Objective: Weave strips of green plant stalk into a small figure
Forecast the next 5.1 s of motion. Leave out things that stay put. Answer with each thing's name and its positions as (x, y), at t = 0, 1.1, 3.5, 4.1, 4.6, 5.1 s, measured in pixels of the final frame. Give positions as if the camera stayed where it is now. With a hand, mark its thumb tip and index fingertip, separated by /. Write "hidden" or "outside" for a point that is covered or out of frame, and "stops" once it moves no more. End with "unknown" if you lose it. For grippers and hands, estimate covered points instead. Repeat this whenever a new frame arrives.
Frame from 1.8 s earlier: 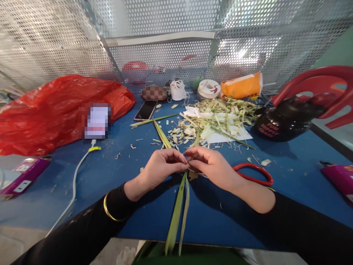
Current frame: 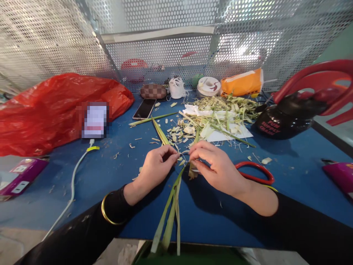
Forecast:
bunch of green plant stalk strips: (176, 190) (178, 191) (154, 168) (159, 170) (160, 172) (162, 174)
scissors with red and yellow handles: (243, 174) (243, 174) (247, 149) (234, 161) (235, 165) (233, 165)
left hand: (178, 154)/(177, 160) (179, 153)/(177, 157) (178, 141)/(176, 135) (187, 154)/(189, 139) (189, 161)/(193, 144) (192, 167)/(197, 149)
right hand: (195, 160)/(192, 166) (186, 163)/(190, 170) (242, 168)/(233, 145) (239, 182)/(216, 160) (244, 182)/(218, 161) (238, 181)/(216, 162)

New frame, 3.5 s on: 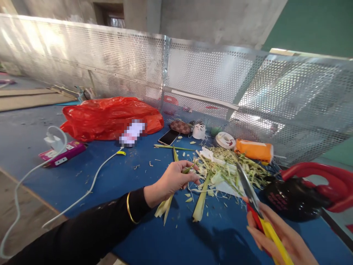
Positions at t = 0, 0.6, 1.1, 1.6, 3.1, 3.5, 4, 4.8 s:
bunch of green plant stalk strips: (172, 191) (174, 195) (175, 198) (176, 200) (207, 171) (212, 155) (217, 158) (216, 159)
scissors with red and yellow handles: (257, 212) (242, 219) (243, 223) (241, 222) (241, 213) (237, 180) stops
left hand: (200, 177)/(198, 171) (205, 191)/(206, 179) (205, 198)/(209, 185) (205, 205)/(211, 190) (222, 147)/(226, 154) (227, 133)/(229, 137) (227, 140)/(221, 141) (223, 142)/(219, 143)
right hand: (251, 229)/(243, 202) (246, 243)/(224, 211) (251, 244)/(226, 213) (246, 241)/(224, 213) (248, 213)/(239, 200) (213, 149)/(210, 152) (218, 149)/(219, 156) (218, 148)/(223, 155)

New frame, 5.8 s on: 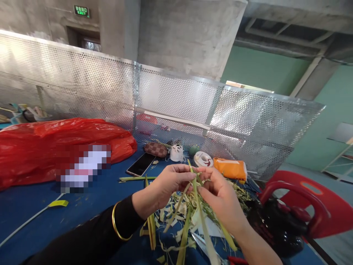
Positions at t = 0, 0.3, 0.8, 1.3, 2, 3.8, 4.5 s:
bunch of green plant stalk strips: (196, 193) (195, 190) (203, 183) (199, 189) (200, 184) (195, 182) (200, 192)
left hand: (199, 176)/(200, 176) (199, 174)/(200, 175) (197, 187)/(205, 179) (202, 195)/(206, 196) (200, 182)/(202, 187) (200, 181)/(204, 185) (207, 190)/(210, 198)
right hand: (199, 184)/(197, 172) (202, 185)/(193, 172) (204, 182)/(197, 179) (199, 182)/(199, 190) (203, 183)/(204, 182) (198, 177)/(201, 171) (203, 175)/(201, 176)

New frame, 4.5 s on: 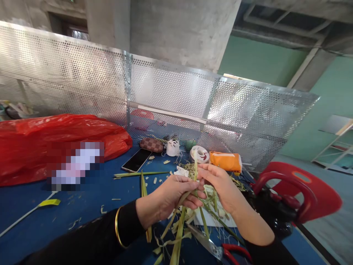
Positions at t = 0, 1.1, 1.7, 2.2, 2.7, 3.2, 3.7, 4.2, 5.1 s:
bunch of green plant stalk strips: (194, 185) (189, 181) (190, 192) (183, 181) (177, 178) (184, 182) (187, 177) (182, 171) (193, 178)
left hand: (201, 184)/(204, 191) (190, 172)/(196, 173) (209, 200)/(212, 209) (189, 169)/(192, 172) (185, 167)/(189, 168) (194, 176)/(195, 177) (190, 171)/(194, 174) (180, 163)/(185, 164) (199, 179)/(200, 189)
right hand: (197, 169)/(196, 170) (194, 175)/(192, 177) (187, 184)/(189, 189) (188, 199)/(181, 199) (186, 201)/(175, 193) (191, 186)/(187, 189) (194, 171)/(195, 175) (193, 175)/(190, 175) (199, 171)/(195, 173)

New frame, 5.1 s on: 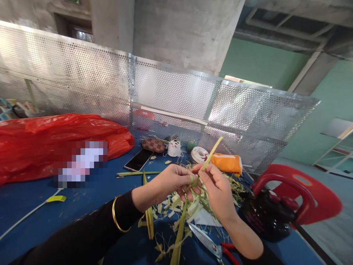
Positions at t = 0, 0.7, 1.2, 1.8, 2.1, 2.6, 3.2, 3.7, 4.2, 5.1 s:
bunch of green plant stalk strips: (194, 178) (194, 177) (193, 176) (197, 183) (193, 181) (197, 179) (198, 176) (201, 181) (202, 183) (198, 181)
left hand: (201, 179)/(201, 188) (199, 180)/(198, 185) (197, 176)/(194, 175) (199, 185)/(198, 187) (200, 186)/(199, 190) (200, 180)/(198, 183) (200, 181)/(199, 183) (198, 181)/(197, 182) (199, 187)/(197, 185) (195, 176)/(190, 173)
right hand: (200, 171)/(196, 173) (196, 172)/(198, 183) (202, 176)/(201, 177) (197, 179)/(196, 185) (197, 178)/(195, 181) (201, 173)/(199, 176) (202, 171)/(200, 175) (206, 165)/(204, 168) (222, 161)/(221, 165) (209, 180)/(214, 188)

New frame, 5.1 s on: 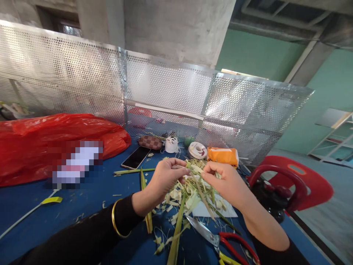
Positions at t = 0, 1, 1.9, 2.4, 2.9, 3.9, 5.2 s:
bunch of green plant stalk strips: (194, 175) (196, 182) (201, 194) (204, 198) (201, 188) (191, 172) (182, 171)
left hand: (191, 171)/(186, 168) (194, 183)/(190, 183) (201, 208)/(200, 207) (208, 211)/(207, 212) (206, 188)/(210, 194) (192, 168)/(194, 169) (183, 164)/(187, 163)
right hand: (204, 174)/(210, 182) (195, 174)/(196, 178) (195, 165)/(197, 172) (208, 154)/(207, 160) (201, 158)/(199, 164) (195, 168)/(192, 173) (194, 171)/(198, 180)

